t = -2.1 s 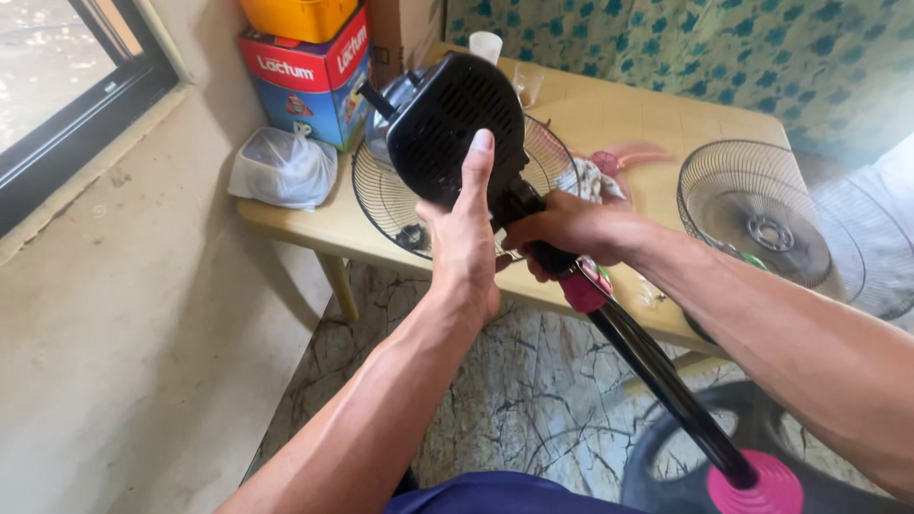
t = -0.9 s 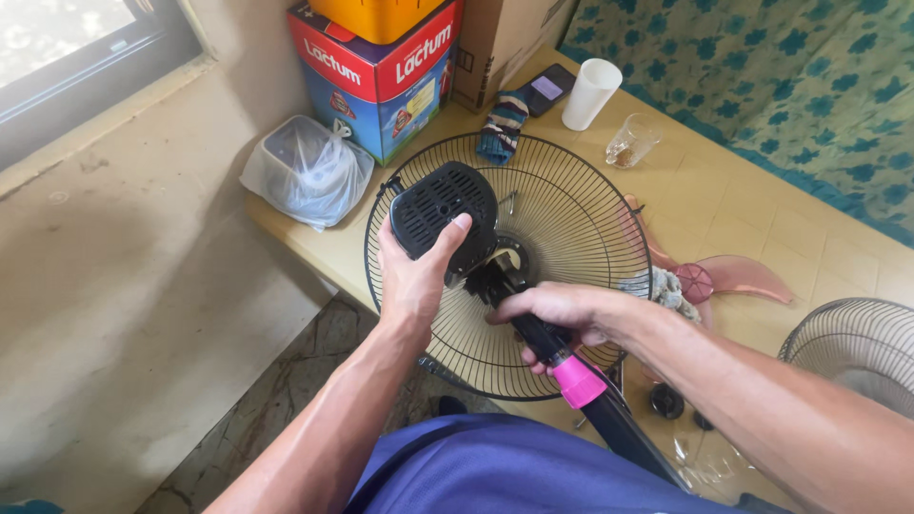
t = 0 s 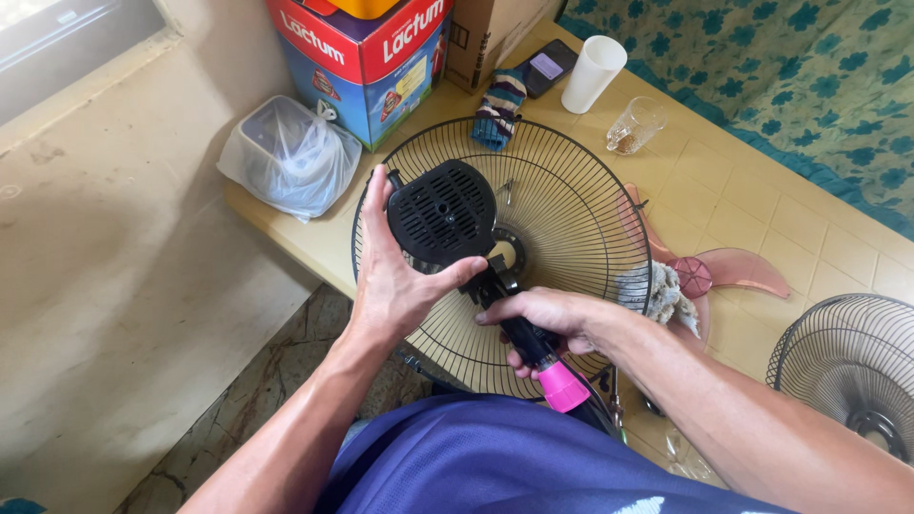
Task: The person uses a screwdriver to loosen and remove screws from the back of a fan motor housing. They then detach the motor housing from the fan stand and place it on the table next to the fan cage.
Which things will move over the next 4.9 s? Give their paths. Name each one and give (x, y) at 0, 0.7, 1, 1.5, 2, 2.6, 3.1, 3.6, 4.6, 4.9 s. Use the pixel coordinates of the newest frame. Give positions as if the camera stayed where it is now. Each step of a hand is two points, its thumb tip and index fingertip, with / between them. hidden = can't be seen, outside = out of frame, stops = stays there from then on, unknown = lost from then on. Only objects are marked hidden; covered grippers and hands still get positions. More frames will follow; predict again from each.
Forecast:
left hand: (477, 263)/(376, 171) (467, 266)/(386, 169) (467, 260)/(388, 163) (467, 264)/(388, 168) (467, 269)/(390, 171) (452, 244)/(352, 190) (419, 233)/(400, 241) (434, 228)/(401, 239) (422, 239)/(397, 245) (425, 236)/(401, 244)

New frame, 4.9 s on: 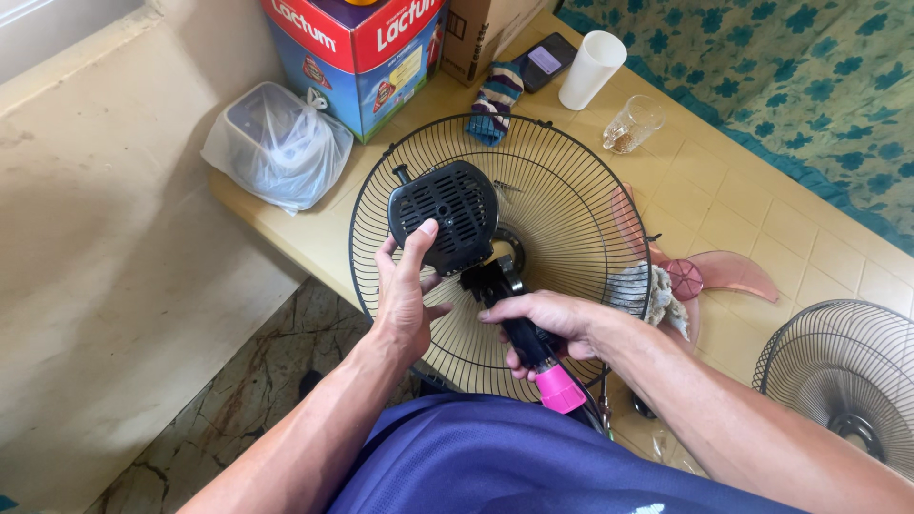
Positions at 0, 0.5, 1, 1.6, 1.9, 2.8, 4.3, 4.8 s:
black stand fan with motor housing and pink collar: (453, 230) (453, 229) (456, 234) (453, 233) (449, 233) (450, 231) (485, 213) (492, 211)
left hand: (427, 231)/(400, 236) (426, 234)/(396, 238) (440, 243)/(399, 232) (429, 238)/(401, 222) (425, 237)/(406, 223) (424, 236)/(412, 219) (476, 211)/(427, 147) (480, 209)/(443, 160)
right hand: (483, 315)/(504, 338) (485, 316)/(507, 338) (484, 314)/(506, 339) (486, 315)/(506, 339) (486, 315)/(506, 339) (490, 312)/(507, 337) (500, 300)/(500, 323) (495, 304)/(505, 326)

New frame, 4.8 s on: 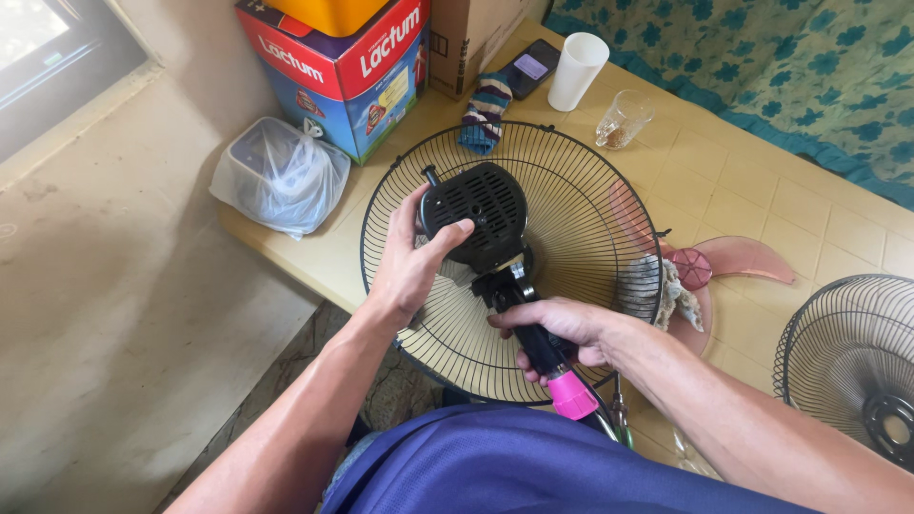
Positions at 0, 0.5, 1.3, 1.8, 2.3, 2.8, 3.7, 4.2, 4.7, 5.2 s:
black stand fan with motor housing and pink collar: (480, 228) (475, 230) (480, 230) (487, 227) (486, 225) (499, 222) (495, 222) (479, 235) (475, 235) (470, 236)
left hand: (464, 229)/(428, 186) (451, 228)/(427, 184) (456, 224)/(432, 180) (473, 226)/(430, 185) (501, 261)/(447, 147) (509, 282)/(483, 158) (503, 286)/(493, 152) (482, 305)/(480, 162) (487, 304)/(469, 159) (480, 306)/(455, 170)

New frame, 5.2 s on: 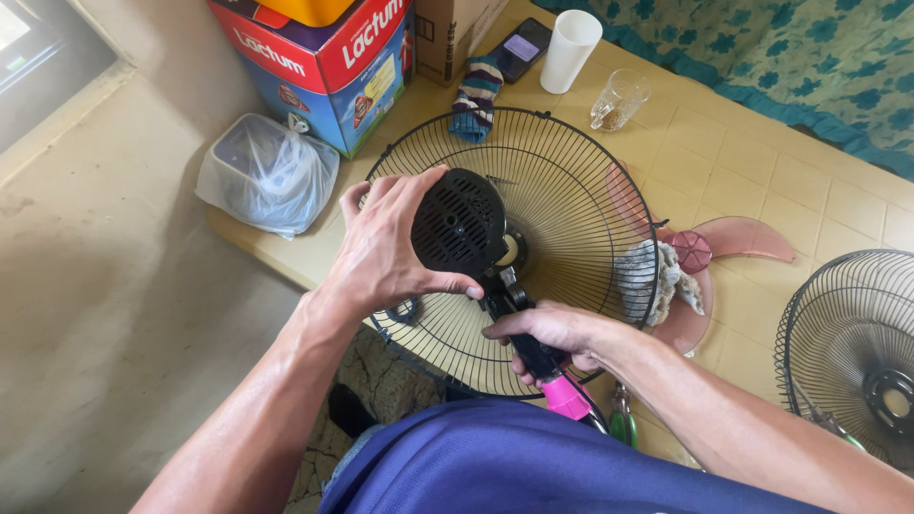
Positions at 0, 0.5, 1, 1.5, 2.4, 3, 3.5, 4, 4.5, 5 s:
left hand: (477, 304)/(440, 169) (462, 301)/(447, 161) (446, 285)/(453, 156) (452, 283)/(453, 153) (437, 291)/(456, 161) (434, 292)/(454, 165) (437, 288)/(458, 165) (437, 294)/(445, 156) (452, 304)/(432, 173) (448, 308)/(434, 197)

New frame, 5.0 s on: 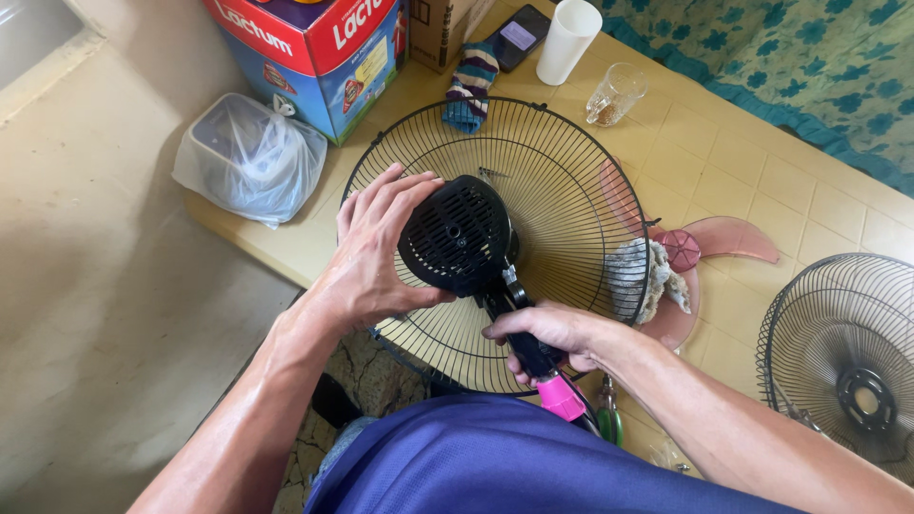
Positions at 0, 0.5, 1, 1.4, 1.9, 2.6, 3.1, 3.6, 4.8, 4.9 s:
black stand fan with motor housing and pink collar: (461, 244) (458, 240) (464, 241) (469, 233) (467, 232) (468, 232) (464, 224) (443, 237) (504, 239) (503, 245)
left hand: (445, 301)/(437, 186) (444, 301)/(437, 181) (443, 302)/(444, 180) (447, 292)/(444, 176) (446, 292)/(443, 173) (453, 292)/(437, 155) (482, 281)/(443, 163) (604, 335)/(610, 314) (665, 387)/(685, 354) (661, 422)/(685, 388)
right hand: (489, 332)/(500, 347) (489, 333)/(501, 347) (489, 334)/(501, 347) (490, 332)/(503, 346) (490, 331)/(503, 344) (491, 329)/(504, 343) (491, 320)/(505, 335) (512, 356)/(498, 339) (547, 366)/(548, 387) (549, 378)/(552, 399)

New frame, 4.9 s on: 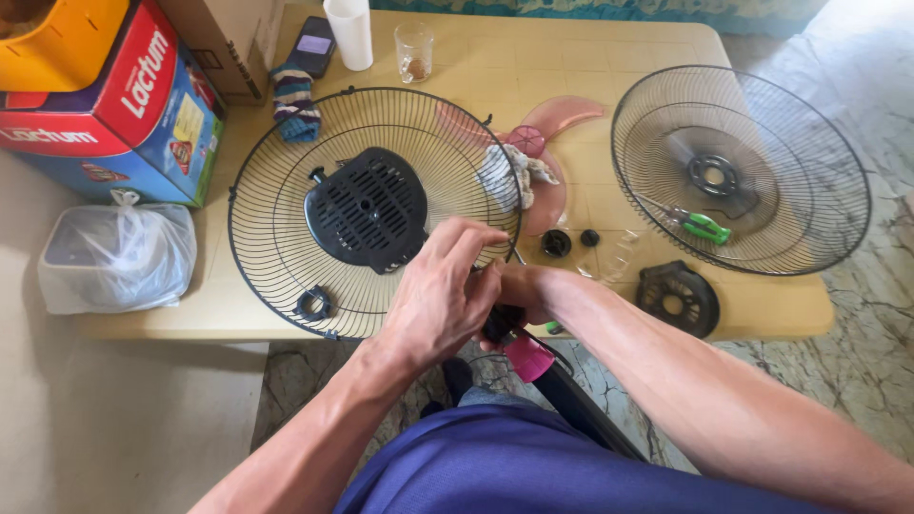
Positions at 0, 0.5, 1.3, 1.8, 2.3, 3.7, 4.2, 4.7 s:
black stand fan with motor housing and pink collar: (374, 216) (452, 225) (562, 201) (525, 216) (426, 241) (301, 214) (308, 200) (308, 200)
small metal screw: hidden hidden (508, 329) hidden hidden (238, 213) (245, 188) (249, 186)
left hand: (498, 267)/(501, 236) (540, 334)/(538, 326) (515, 338)/(498, 339) (497, 338)/(487, 345) (440, 330)/(428, 325) (228, 208)/(223, 205) (239, 183)/(232, 182) (241, 181)/(235, 180)
right hand: (460, 303)/(470, 318) (512, 306)/(520, 332) (606, 306)/(617, 316) (578, 313)/(591, 321) (494, 324)/(511, 329) (352, 289)/(378, 294) (344, 279)/(372, 284) (339, 281)/(369, 288)

